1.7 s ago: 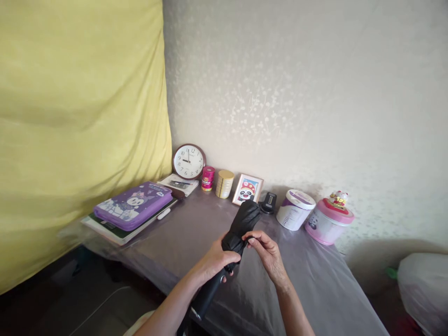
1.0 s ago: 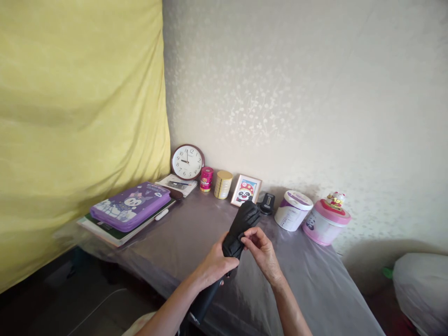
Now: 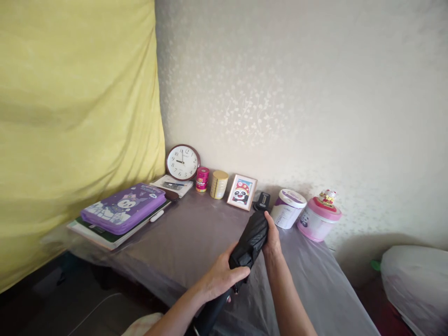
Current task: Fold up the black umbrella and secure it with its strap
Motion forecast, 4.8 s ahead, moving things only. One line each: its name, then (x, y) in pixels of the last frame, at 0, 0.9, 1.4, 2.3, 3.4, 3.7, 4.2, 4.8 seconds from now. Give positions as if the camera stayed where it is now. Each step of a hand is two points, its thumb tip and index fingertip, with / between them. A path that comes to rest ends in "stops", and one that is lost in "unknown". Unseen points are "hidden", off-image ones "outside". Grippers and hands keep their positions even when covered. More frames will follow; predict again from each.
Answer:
black folding umbrella: (243, 256) (244, 262) (243, 257) (241, 253) (244, 260) (243, 258) (252, 262) (257, 262)
left hand: (248, 270)/(248, 249) (236, 243)/(254, 271) (252, 277)/(236, 239) (235, 268)/(235, 238) (247, 270)/(241, 251) (246, 258)/(243, 260) (250, 266)/(234, 242) (235, 283)/(243, 248)
right hand: (265, 213)/(259, 215) (265, 220)/(254, 220) (261, 221)/(259, 221) (264, 249)/(260, 248) (271, 258)/(269, 254) (280, 259)/(273, 256) (268, 253)/(254, 251) (270, 258)/(260, 254)

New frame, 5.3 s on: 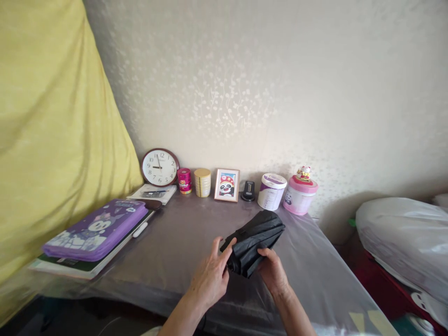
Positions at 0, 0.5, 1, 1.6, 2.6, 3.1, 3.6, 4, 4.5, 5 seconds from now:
black folding umbrella: (249, 248) (254, 249) (256, 247) (257, 244) (271, 259) (272, 257) (274, 254) (259, 270) (257, 273) (258, 276)
left hand: (222, 269)/(235, 239) (225, 269)/(238, 242) (227, 270)/(242, 240) (226, 267)/(233, 236) (262, 282)/(249, 290) unknown
right hand: (260, 250)/(256, 244) (266, 241)/(257, 242) (265, 247)/(260, 243) (298, 254)/(289, 246) (303, 273)/(294, 269) unknown

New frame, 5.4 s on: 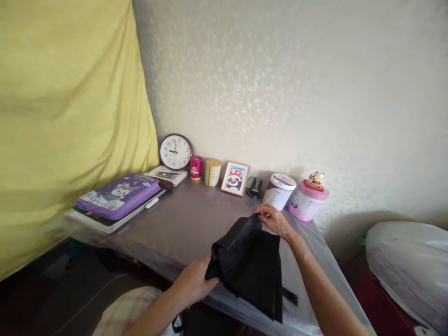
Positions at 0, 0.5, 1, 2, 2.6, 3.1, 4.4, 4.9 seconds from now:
left hand: (216, 277)/(216, 256) (215, 282)/(215, 258) (225, 260)/(221, 240) (221, 234)/(217, 251) (218, 241)/(204, 224) (223, 249)/(222, 237) (220, 261)/(220, 249) (218, 262)/(224, 244)
right hand: (260, 216)/(256, 214) (254, 213)/(253, 206) (256, 214)/(256, 207) (251, 218)/(249, 216) (247, 214)/(247, 217) (245, 217)/(248, 221) (256, 214)/(255, 218) (286, 253)/(277, 245)

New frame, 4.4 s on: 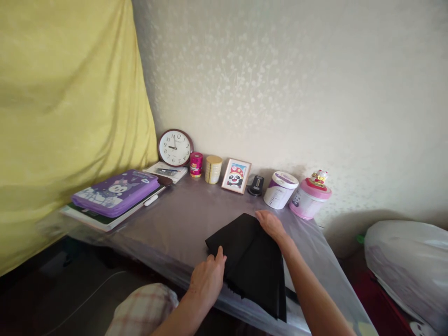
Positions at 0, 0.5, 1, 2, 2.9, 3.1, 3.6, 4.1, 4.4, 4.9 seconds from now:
left hand: (222, 260)/(221, 248) (219, 261)/(225, 243) (214, 265)/(225, 246) (214, 262)/(217, 246) (222, 281)/(227, 250) stops
right hand: (258, 213)/(257, 216) (290, 253)/(279, 245) (280, 247)/(273, 246) (237, 219)/(235, 218) (235, 221)/(234, 217) (237, 235)/(234, 234) (250, 218)/(248, 214) (253, 213)/(253, 215) (241, 229)/(238, 226) (282, 233)/(278, 229)

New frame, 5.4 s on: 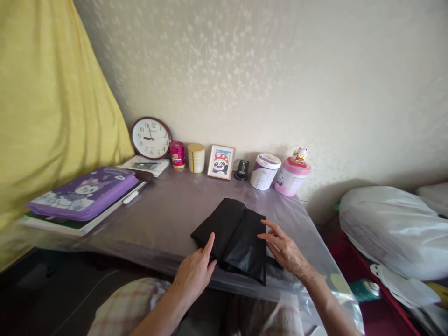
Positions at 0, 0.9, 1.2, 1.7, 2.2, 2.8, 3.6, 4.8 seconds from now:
left hand: (211, 261)/(212, 235) (209, 263)/(212, 235) (210, 262)/(213, 238) (209, 261)/(204, 229) (210, 261)/(212, 235) stops
right hand: (270, 241)/(259, 237) (242, 209)/(238, 208) (230, 205)/(227, 205) (219, 208)/(218, 209) (220, 214)/(218, 212) (236, 201)/(234, 198) (236, 200)/(234, 204) (268, 250)/(257, 246)

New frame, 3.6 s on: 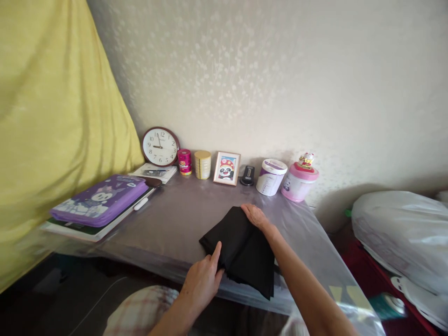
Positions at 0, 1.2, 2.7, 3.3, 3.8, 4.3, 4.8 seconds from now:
right hand: (243, 207)/(241, 210) (278, 259)/(267, 255) (222, 219)/(220, 218) (219, 240)/(215, 239) (233, 217)/(228, 216) (240, 215)/(236, 212) (269, 221)/(265, 218)

